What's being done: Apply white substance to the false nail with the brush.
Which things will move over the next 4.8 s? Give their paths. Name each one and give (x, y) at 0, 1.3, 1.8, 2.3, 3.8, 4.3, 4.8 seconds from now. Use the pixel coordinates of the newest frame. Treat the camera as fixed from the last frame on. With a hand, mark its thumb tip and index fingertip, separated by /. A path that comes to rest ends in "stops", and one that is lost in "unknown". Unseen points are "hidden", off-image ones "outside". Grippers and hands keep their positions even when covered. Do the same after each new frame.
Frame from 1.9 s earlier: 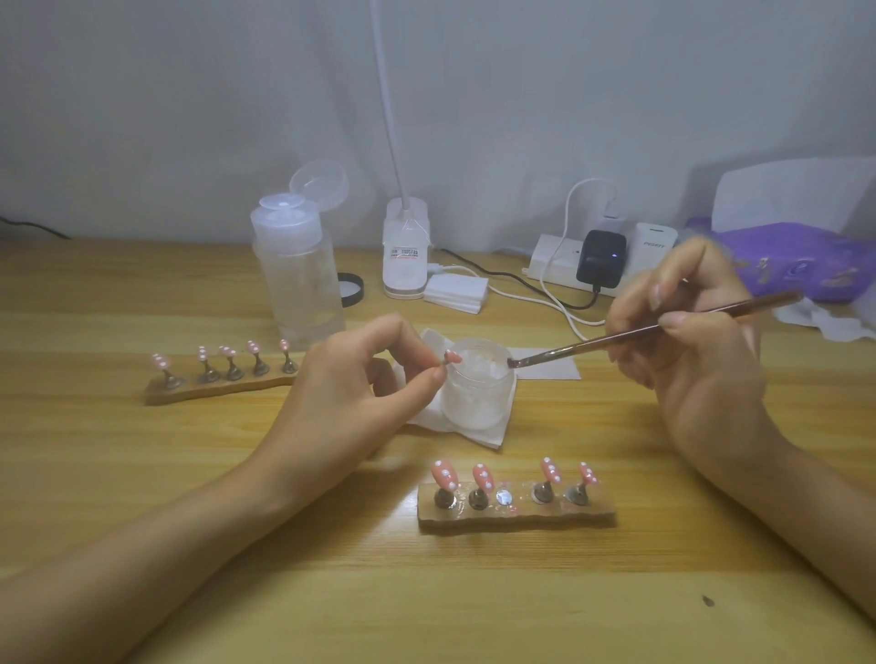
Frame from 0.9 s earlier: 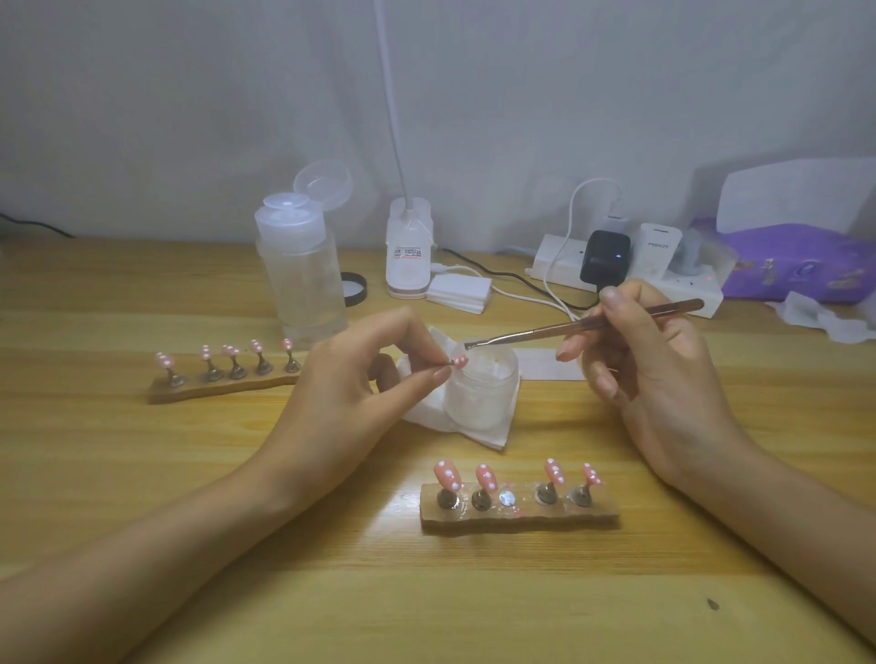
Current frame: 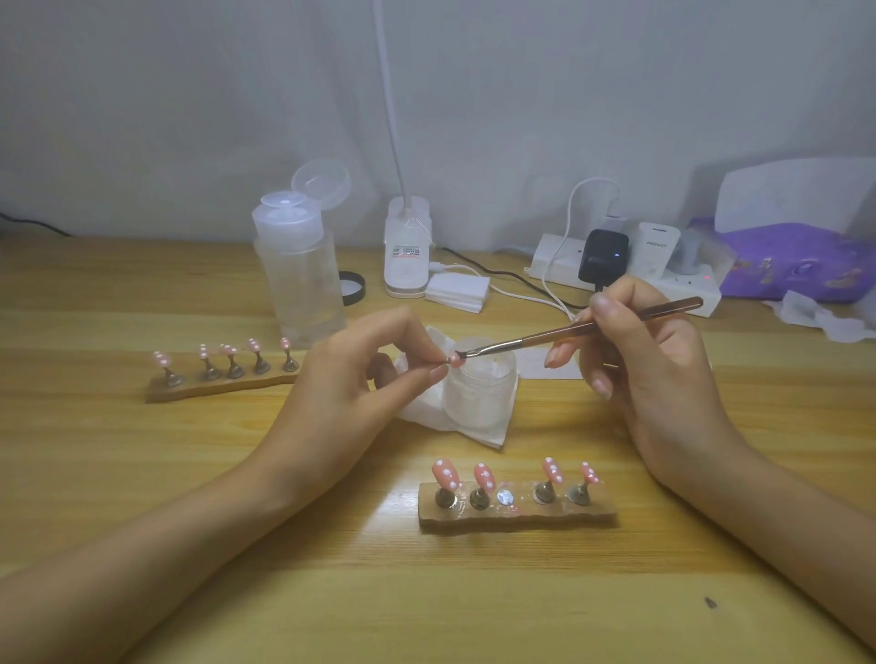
brown-handled nail brush: (580, 329) (584, 332) (589, 333) (598, 326) (586, 332) (582, 326) (575, 328)
right hand: (594, 292)/(590, 326) (594, 292)/(598, 329) (602, 294)/(604, 328) (612, 291)/(609, 324) (597, 294)/(596, 329) (603, 286)/(599, 322) (594, 285)/(589, 324)

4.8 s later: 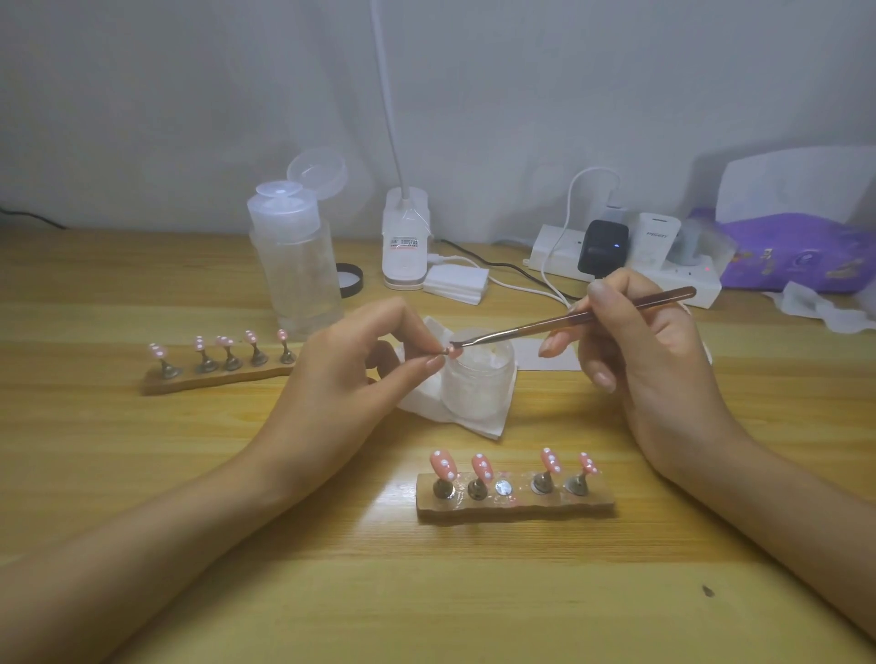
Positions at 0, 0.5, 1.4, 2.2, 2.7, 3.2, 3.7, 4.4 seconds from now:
brown-handled nail brush: (574, 319) (582, 316) (583, 320) (590, 320) (656, 296) (652, 318) (644, 318) (639, 314)
pink dotted false nail on metal stand: (453, 352) (453, 353) (450, 350) (451, 348) (450, 349) (451, 351) (416, 288) (533, 489)
left hand: (443, 358)/(431, 367) (445, 361)/(433, 368) (443, 361)/(428, 368) (449, 363)/(430, 373) (443, 362)/(428, 374) (444, 363)/(427, 376) (420, 311)/(422, 306) (542, 489)/(541, 490)
right hand: (594, 275)/(588, 314) (601, 273)/(597, 310) (597, 284)/(596, 318) (605, 283)/(600, 315) (674, 262)/(676, 288) (658, 305)/(668, 290) (662, 296)/(657, 282) (652, 292)/(648, 281)

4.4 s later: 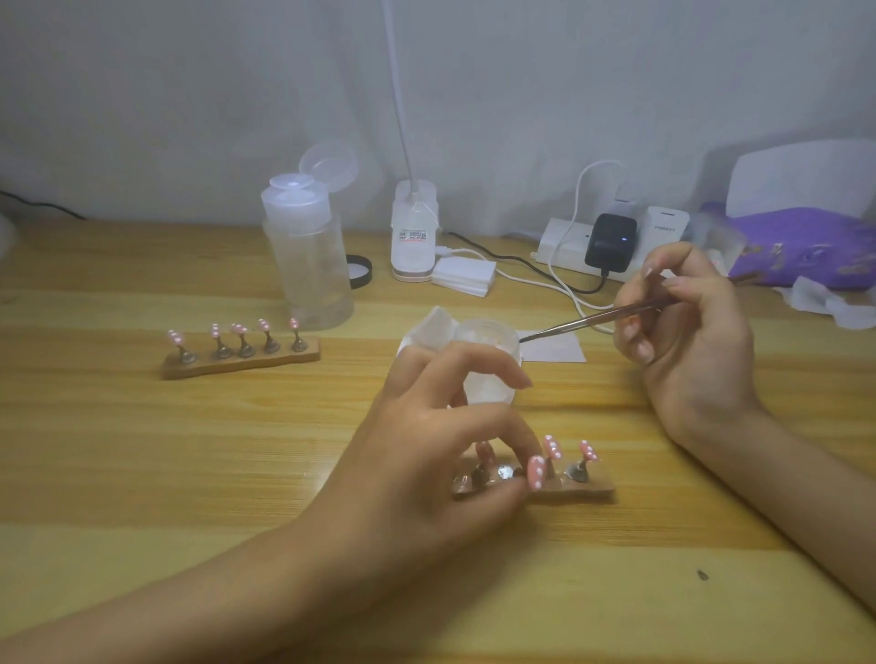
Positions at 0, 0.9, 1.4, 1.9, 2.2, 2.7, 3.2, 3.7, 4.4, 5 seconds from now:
brown-handled nail brush: (643, 307) (636, 306) (634, 300) (614, 284) (568, 294) (552, 309) (597, 304) (579, 302) stops
pink dotted false nail on metal stand: (534, 474) (517, 464) (509, 459) stops
pink dotted false nail on metal stand: (553, 453) (549, 454) (544, 364) (405, 297) (433, 310) (444, 324) (446, 323) (457, 336) stops
left hand: (542, 473)/(541, 475) (542, 466)/(520, 459) (531, 344)/(531, 364) (429, 308)/(406, 313) (446, 318)/(437, 328) (446, 330)/(441, 328) (443, 331)/(429, 337) (446, 343)/(432, 347) stops
right hand: (657, 285)/(652, 274) (653, 280)/(656, 287) (656, 276)/(657, 290) (628, 238)/(637, 275) (565, 249)/(585, 283) (538, 272)/(556, 304) (612, 263)/(616, 299) (614, 256)/(610, 296) (601, 259)/(611, 298) (604, 256)/(604, 295)

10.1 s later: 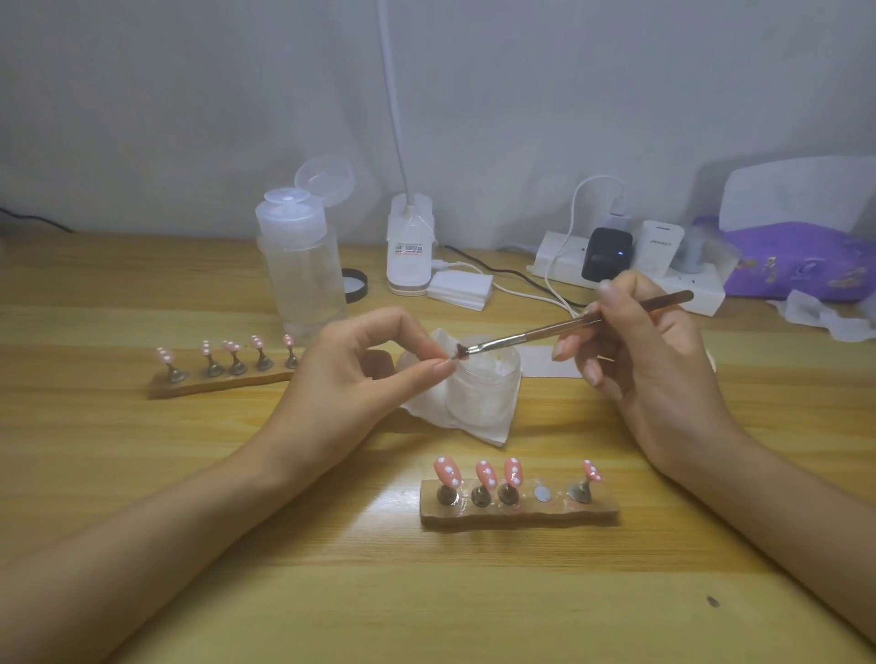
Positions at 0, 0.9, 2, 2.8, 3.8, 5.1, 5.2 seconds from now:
brown-handled nail brush: (575, 323) (577, 319) (584, 321) (581, 325) (637, 310) (583, 326) (581, 323)
right hand: (602, 275)/(608, 316) (611, 272)/(606, 315) (604, 279)/(616, 316) (601, 281)/(608, 319) (659, 275)/(666, 304) (611, 282)/(605, 319) (610, 277)/(609, 318)

